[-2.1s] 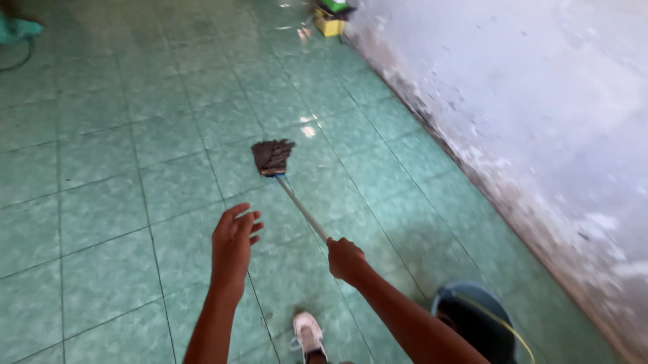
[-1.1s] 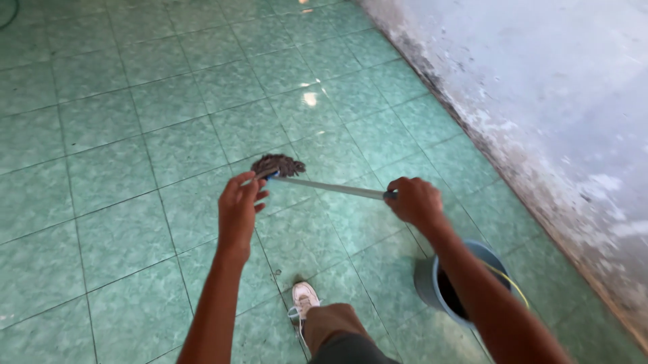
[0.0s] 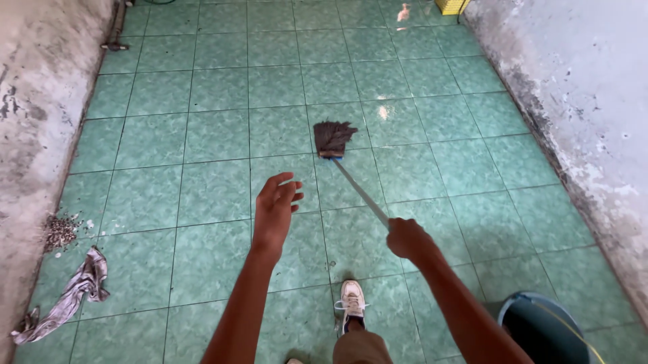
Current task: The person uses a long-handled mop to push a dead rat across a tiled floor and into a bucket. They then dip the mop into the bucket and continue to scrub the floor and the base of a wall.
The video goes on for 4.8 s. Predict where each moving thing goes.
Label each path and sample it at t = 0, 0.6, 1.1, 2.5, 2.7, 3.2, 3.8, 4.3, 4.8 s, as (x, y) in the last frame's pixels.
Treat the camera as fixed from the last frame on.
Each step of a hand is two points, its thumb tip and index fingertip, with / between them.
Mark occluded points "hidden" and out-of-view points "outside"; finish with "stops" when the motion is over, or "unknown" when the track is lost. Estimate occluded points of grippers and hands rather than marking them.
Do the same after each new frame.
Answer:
long-handled string mop with blue grip: (355, 186) (368, 214) (338, 133) (339, 226) (317, 198) (281, 148) (282, 293) (279, 260) (246, 159)
left hand: (291, 185)/(294, 176) (291, 182)/(296, 173) (256, 172)/(259, 166) (203, 220)/(212, 210) (202, 200)/(211, 191) (168, 205)/(177, 196) (139, 261)/(154, 246) (150, 261)/(161, 248) (146, 257)/(154, 245)
right hand: (394, 234)/(393, 228) (428, 250)/(429, 245) (366, 166)/(366, 163) (424, 252)/(429, 243) (381, 230)/(383, 224) (308, 195)/(311, 187) (362, 357)/(356, 331) (346, 304)/(349, 292) (280, 196)/(284, 192)

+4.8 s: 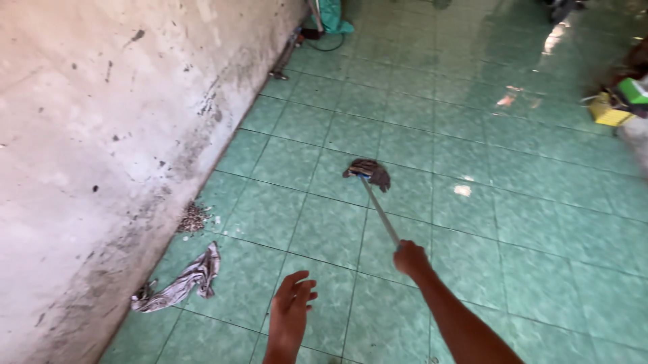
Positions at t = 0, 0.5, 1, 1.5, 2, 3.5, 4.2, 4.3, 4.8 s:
long-handled string mop with blue grip: (378, 207) (376, 243) outside (365, 296) (324, 203) (307, 238) (302, 249) (308, 274) (324, 343)
left hand: (308, 284)/(310, 272) (311, 281)/(316, 270) (295, 314)/(304, 299) (265, 294)/(273, 282) (248, 292)/(252, 279) (225, 323)/(228, 307) (257, 308)/(258, 292) (263, 308)/(265, 292) (235, 354)/(241, 333)
right hand: (401, 254)/(404, 251) (403, 300)/(404, 288) outside (440, 361)/(437, 346) (350, 240)/(352, 237) (364, 260)/(370, 253) (358, 293)/(354, 280) (365, 318)/(363, 307) outside/(401, 356)

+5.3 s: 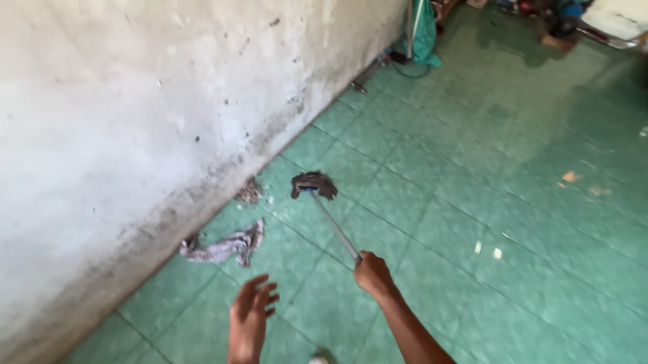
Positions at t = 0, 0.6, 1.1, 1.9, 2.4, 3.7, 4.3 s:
long-handled string mop with blue grip: (332, 220) (342, 215) (340, 315) (333, 253) (357, 245) outside outside
left hand: (265, 287)/(268, 276) (274, 288)/(276, 277) (271, 332)/(278, 314) (254, 292)/(259, 282) (297, 288)/(298, 280) outside outside
right hand: (358, 258)/(362, 253) (364, 259)/(364, 248) outside (360, 294)/(362, 289) (356, 257)/(359, 264) outside outside

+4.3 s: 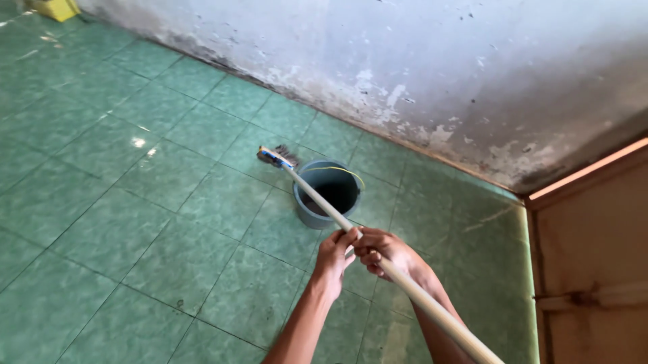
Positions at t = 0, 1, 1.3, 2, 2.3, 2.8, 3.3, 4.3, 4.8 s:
long-handled string mop with blue grip: (354, 233) (383, 234) (388, 231) (389, 232) (384, 241) (382, 271) (345, 291) outside outside
blue bucket with yellow handle: (326, 194) (326, 194) (326, 194) (326, 194) (326, 194) (315, 242) (275, 297) outside outside
left hand: (353, 231)/(360, 232) (381, 232)/(385, 231) (360, 221)/(363, 221) (334, 236)/(321, 251) (322, 241)/(326, 243) (303, 256)/(311, 258) (267, 309)/(273, 308) outside outside
right hand: (360, 242)/(356, 241) (397, 258)/(385, 251) (385, 225)/(374, 227) (374, 223)/(372, 227) (364, 229)/(367, 234) (363, 263)/(361, 261) (335, 296)/(328, 294) outside outside

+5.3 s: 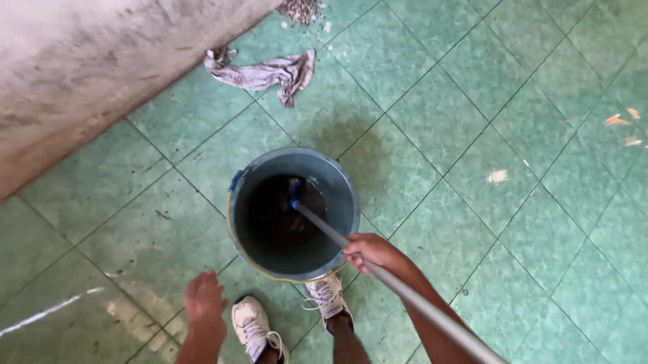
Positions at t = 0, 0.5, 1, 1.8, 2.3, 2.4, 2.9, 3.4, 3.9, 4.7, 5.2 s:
long-handled string mop with blue grip: (361, 258) (412, 290) (430, 275) (541, 177) (430, 230) (439, 239) outside (440, 242) (445, 231) outside (570, 244)
left hand: (213, 279)/(209, 279) (290, 248)/(294, 238) (396, 258)/(402, 234) (403, 230)/(401, 191) (377, 250)/(375, 226) (369, 251)/(365, 230) (430, 262)/(419, 223) (383, 265)/(374, 242) (306, 262)/(305, 248) (425, 261)/(419, 248) (413, 252)/(417, 232)
right hand: (348, 254)/(345, 253) (412, 300)/(389, 277) (386, 253)/(379, 238) (592, 167)/(565, 208) (430, 216)/(412, 239) (444, 219)/(425, 237) outside (455, 234)/(427, 258) (439, 206)/(421, 231) unknown

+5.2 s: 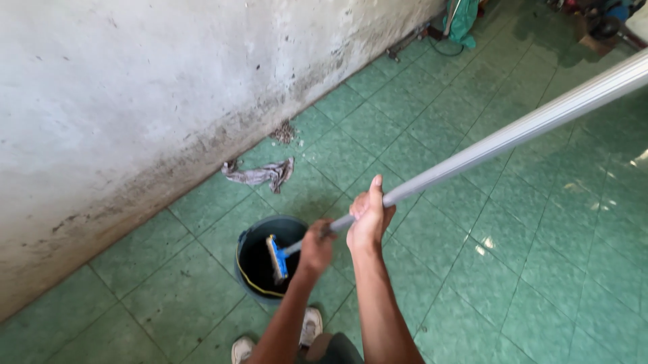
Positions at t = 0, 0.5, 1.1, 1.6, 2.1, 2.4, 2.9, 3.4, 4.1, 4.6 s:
long-handled string mop with blue grip: (390, 198) (388, 236) (347, 277) (338, 273) (347, 288) (342, 297) (333, 297) (339, 298) (348, 310) (340, 304)
left hand: (328, 235)/(329, 222) (316, 234)/(323, 238) (331, 258)/(333, 261) (306, 266)/(311, 269) (277, 256)/(281, 257) (263, 261)/(271, 260) (241, 259)/(248, 257) (247, 261)/(253, 259) (253, 286)/(259, 283) (239, 283)/(246, 282)
right hand: (379, 178)/(373, 208) (380, 220)/(380, 230) (316, 245)/(318, 260) (311, 252)/(311, 257) (317, 259)/(309, 266) (312, 268)/(311, 273) (303, 274)/(304, 275) (310, 276)/(309, 276) (331, 297)/(331, 298) (322, 290)/(320, 290)

